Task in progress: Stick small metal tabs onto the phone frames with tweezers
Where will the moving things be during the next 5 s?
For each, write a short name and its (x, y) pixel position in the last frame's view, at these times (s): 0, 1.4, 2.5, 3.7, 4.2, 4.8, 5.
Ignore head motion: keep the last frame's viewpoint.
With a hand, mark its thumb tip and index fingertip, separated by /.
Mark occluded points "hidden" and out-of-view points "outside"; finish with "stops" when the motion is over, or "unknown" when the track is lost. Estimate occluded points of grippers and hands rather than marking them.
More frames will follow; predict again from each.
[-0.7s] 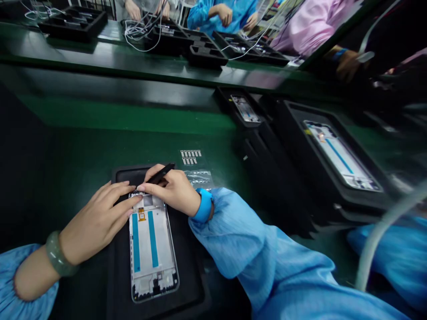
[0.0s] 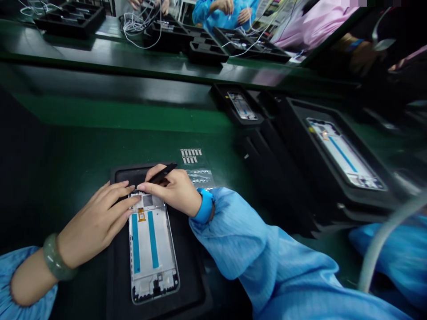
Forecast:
left hand: (128, 214)/(140, 198) (137, 223)/(141, 197) stops
right hand: (138, 186)/(146, 183) (138, 185)/(144, 183) (143, 179)/(146, 177) stops

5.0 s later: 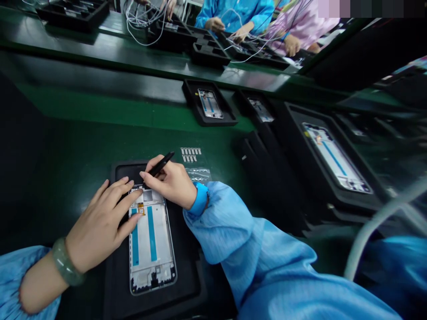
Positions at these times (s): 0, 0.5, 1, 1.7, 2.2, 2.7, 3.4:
black tweezers: (159, 166) (158, 170) (156, 172) (152, 167) (149, 168) (158, 165) (155, 169)
right hand: (143, 174)/(147, 172) (139, 178)/(146, 174) (138, 179)/(144, 175) (137, 175)/(141, 172) stops

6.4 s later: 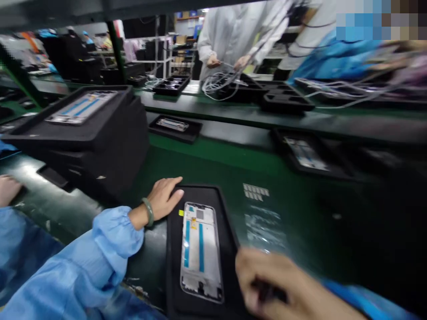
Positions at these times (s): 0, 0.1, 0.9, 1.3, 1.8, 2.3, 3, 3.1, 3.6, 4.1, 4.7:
black tweezers: hidden (302, 247) (293, 201) (306, 197) (262, 202) (227, 201) (220, 205) (220, 205) (218, 206) (230, 197) (219, 207)
black tray with phone frame: (201, 249) (203, 250) (207, 258) stops
small metal tab: hidden hidden hidden (268, 196) (236, 203) (200, 212) (197, 213) (197, 213) hidden hidden hidden
left hand: (182, 193)/(183, 180) (181, 192)/(183, 181) (265, 243)/(268, 227) (267, 241)/(271, 230) (226, 216)/(217, 222) (186, 233)/(190, 217) (187, 235)/(192, 219) (187, 236)/(192, 218) (187, 233)/(198, 219) (192, 233)/(199, 218) (191, 233)/(198, 215)

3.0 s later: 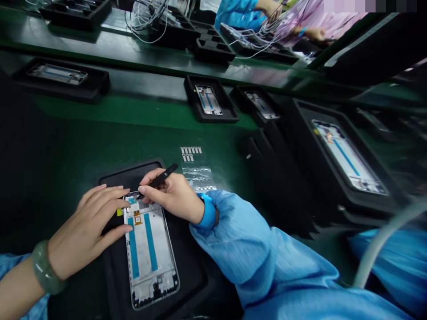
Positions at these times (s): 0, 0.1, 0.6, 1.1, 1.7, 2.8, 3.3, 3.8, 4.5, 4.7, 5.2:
black tweezers: (158, 180) (158, 181) (157, 182) (165, 170) (157, 183) (156, 184) (154, 183) (150, 179) (155, 179) (156, 178) (152, 184)
left hand: (127, 228)/(130, 205) (127, 228)/(131, 205) (127, 225)/(137, 203) (132, 223)/(139, 201) stops
right hand: (138, 188)/(141, 184) (139, 188)/(141, 185) (139, 189)/(140, 188) (146, 172)/(147, 171) (142, 191)/(139, 185) (142, 188)/(137, 184) (140, 187)/(137, 182) (139, 186)/(134, 181) (139, 187)/(138, 182) (139, 186)/(138, 181) (137, 189)/(134, 186)

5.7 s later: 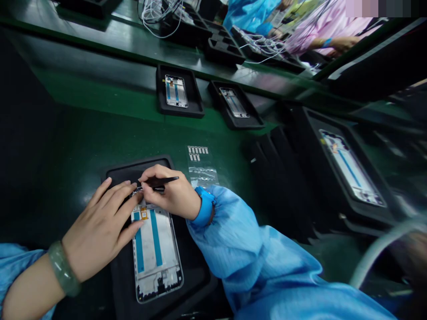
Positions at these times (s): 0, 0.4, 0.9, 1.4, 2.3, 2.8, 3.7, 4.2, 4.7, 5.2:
black tweezers: (159, 182) (158, 173) (159, 182) (172, 170) hidden hidden (253, 164) (224, 147) (218, 147) (217, 147)
black tray with phone frame: (157, 239) (157, 239) (157, 239) (157, 239) (126, 80) (63, 58) stops
left hand: (140, 222)/(144, 195) (141, 220)/(143, 193) (140, 220)/(144, 193) (140, 219)/(145, 193) (99, 181)/(91, 153) (112, 188)/(112, 164) (132, 179)/(134, 157) (221, 208)/(212, 184) (220, 207)/(211, 183) (218, 205)/(211, 183)
right hand: (145, 184)/(141, 181) (145, 179)/(143, 174) (147, 183)/(143, 180) (157, 171)/(153, 168) (176, 85)/(181, 90) (176, 111)/(173, 104) (246, 156)/(224, 174) (209, 145)/(212, 148) (203, 142)/(206, 147) (205, 139)/(207, 146)

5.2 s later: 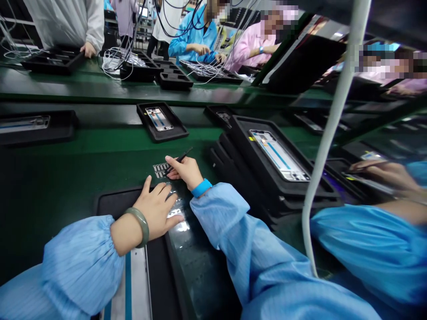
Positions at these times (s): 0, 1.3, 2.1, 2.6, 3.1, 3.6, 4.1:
black tweezers: (177, 162) (159, 189) (141, 210) (144, 209) (140, 211) stops
small metal tab: (164, 174) (133, 206) (112, 234) (110, 234) (111, 234) (111, 234) hidden
left hand: (184, 215)/(178, 196) (124, 244)/(126, 210) (107, 278)/(114, 240) (108, 278)/(113, 239) (108, 277)/(114, 240) (108, 278)/(114, 239) (113, 273)/(121, 233)
right hand: (166, 158)/(170, 163) (141, 192)/(145, 194) (117, 221)/(129, 216) (119, 217)/(131, 216) (118, 220)/(129, 218) stops

